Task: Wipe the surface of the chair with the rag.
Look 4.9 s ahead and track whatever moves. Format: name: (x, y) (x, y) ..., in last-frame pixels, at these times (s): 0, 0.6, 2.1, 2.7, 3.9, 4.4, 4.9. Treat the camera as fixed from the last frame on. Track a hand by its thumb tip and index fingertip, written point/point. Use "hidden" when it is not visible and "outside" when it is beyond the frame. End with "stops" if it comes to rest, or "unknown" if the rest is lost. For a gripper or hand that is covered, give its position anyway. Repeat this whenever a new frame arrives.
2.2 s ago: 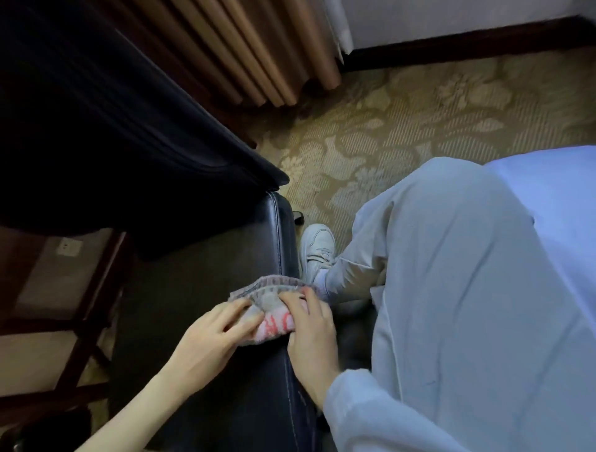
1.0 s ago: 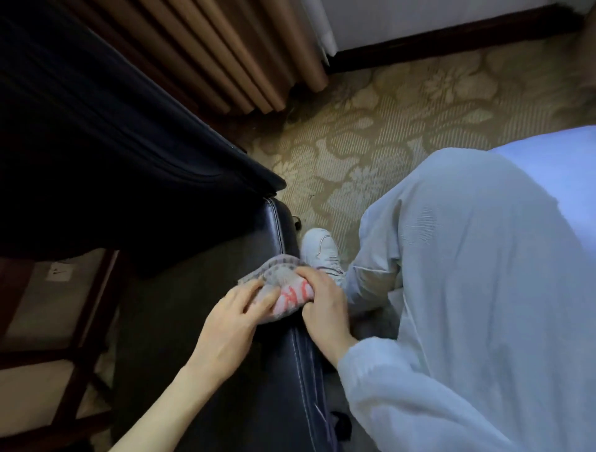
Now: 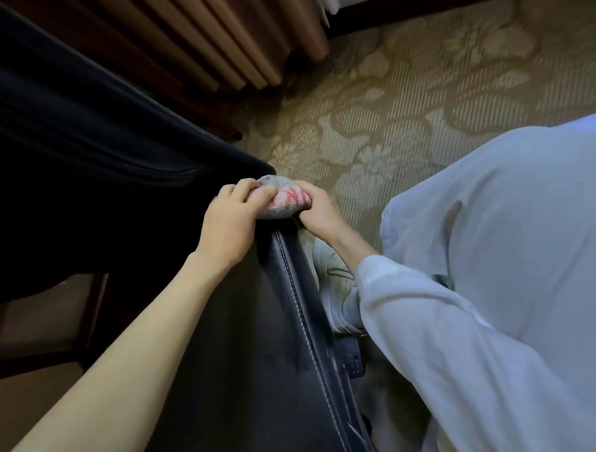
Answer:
grey rag with red lettering: (280, 198) (310, 404) (345, 367) (285, 240) (331, 370) (324, 344) outside
black leather swivel chair: (168, 252) (165, 287) (168, 296) (166, 290) (179, 278) (171, 282) (171, 282)
left hand: (254, 213)/(269, 189) outside/(302, 422) (321, 393)/(338, 369) (258, 258)/(269, 231) (308, 392)/(312, 361) (299, 373)/(310, 342) outside
right hand: (308, 219)/(285, 190) (358, 428)/(325, 383) (393, 368)/(366, 330) (326, 255)/(294, 241) (361, 366)/(340, 354) (359, 350)/(332, 323) outside

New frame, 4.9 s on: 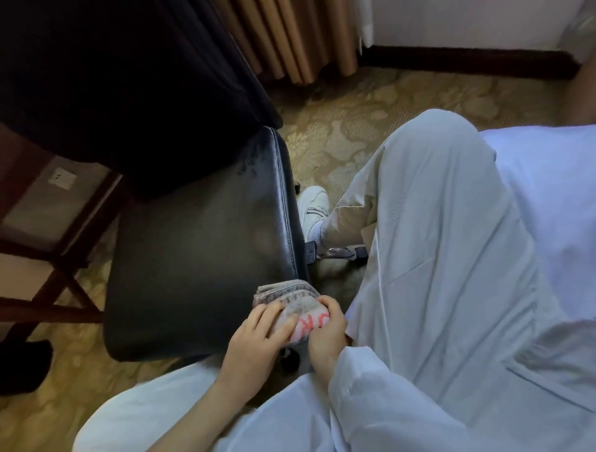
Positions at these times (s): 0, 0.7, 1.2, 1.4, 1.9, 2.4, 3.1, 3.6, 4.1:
grey rag with red lettering: (296, 310) (282, 229) (296, 257) (298, 299) (279, 245) (271, 150) (238, 231) (211, 327) (247, 295)
black leather swivel chair: (191, 177) (191, 177) (191, 177) (191, 177) (191, 177) (181, 184) (158, 192) (140, 192) (136, 200)
left hand: (280, 348)/(293, 320) (266, 249)/(272, 226) (287, 283)/(292, 259) (287, 335)/(297, 310) (261, 275)/(269, 245) (252, 165)/(259, 143) (218, 268)/(221, 233) (198, 350)/(193, 320) (260, 368)/(250, 328)
right hand: (308, 305)/(310, 292) (306, 237)/(292, 212) (322, 257)/(310, 244) (314, 301)/(316, 287) (304, 248)/(292, 225) (291, 158)/(276, 142) (269, 226)/(239, 213) (230, 322)/(213, 305) (275, 295)/(257, 282)

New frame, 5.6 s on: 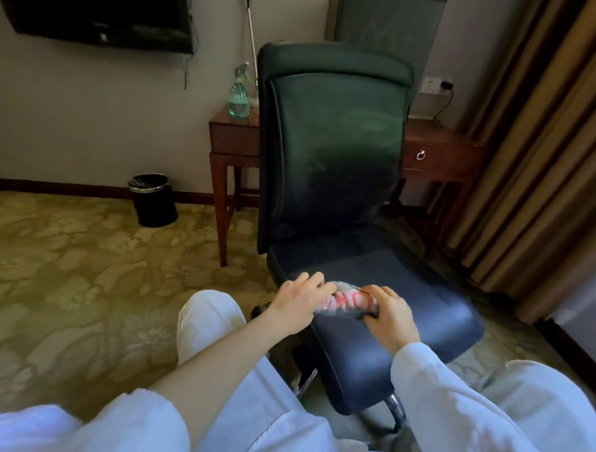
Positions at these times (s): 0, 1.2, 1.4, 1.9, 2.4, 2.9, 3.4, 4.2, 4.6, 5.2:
grey rag with red lettering: (346, 301) (239, 143) (241, 181) (250, 217) (250, 134) (248, 216) (238, 111) (242, 207) (256, 171) (333, 132)
black leather swivel chair: (340, 233) (346, 209) stops
left hand: (311, 304)/(331, 284) (215, 158)/(223, 140) (220, 196)/(229, 176) (231, 236)/(240, 216) (229, 150)/(234, 131) (232, 236)/(241, 215) (219, 127)/(224, 106) (225, 223)/(232, 203) (235, 189)/(243, 166) (303, 147)/(315, 125)
right hand: (363, 318)/(358, 295) (261, 148)/(255, 132) (262, 183)/(257, 175) (266, 219)/(263, 213) (268, 131)/(265, 126) (269, 222)/(262, 210) (264, 117)/(255, 102) (266, 224)/(256, 203) (282, 184)/(273, 165) (359, 146)/(354, 125)

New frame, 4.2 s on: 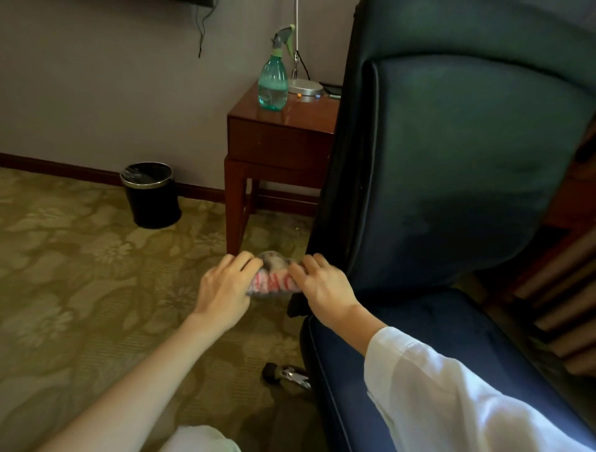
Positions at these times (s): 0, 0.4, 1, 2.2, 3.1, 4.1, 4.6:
grey rag with red lettering: (273, 276) (314, 244) (549, 222) outside outside (343, 29) (324, 115)
left hand: (243, 299)/(257, 267) (271, 273)/(290, 232) (460, 248)/(508, 199) outside outside (307, 32)/(327, 22) (303, 106)/(314, 106)
right hand: (309, 307)/(297, 274) (361, 273)/(351, 240) outside outside outside (355, 35)/(361, 24) (336, 123)/(337, 116)

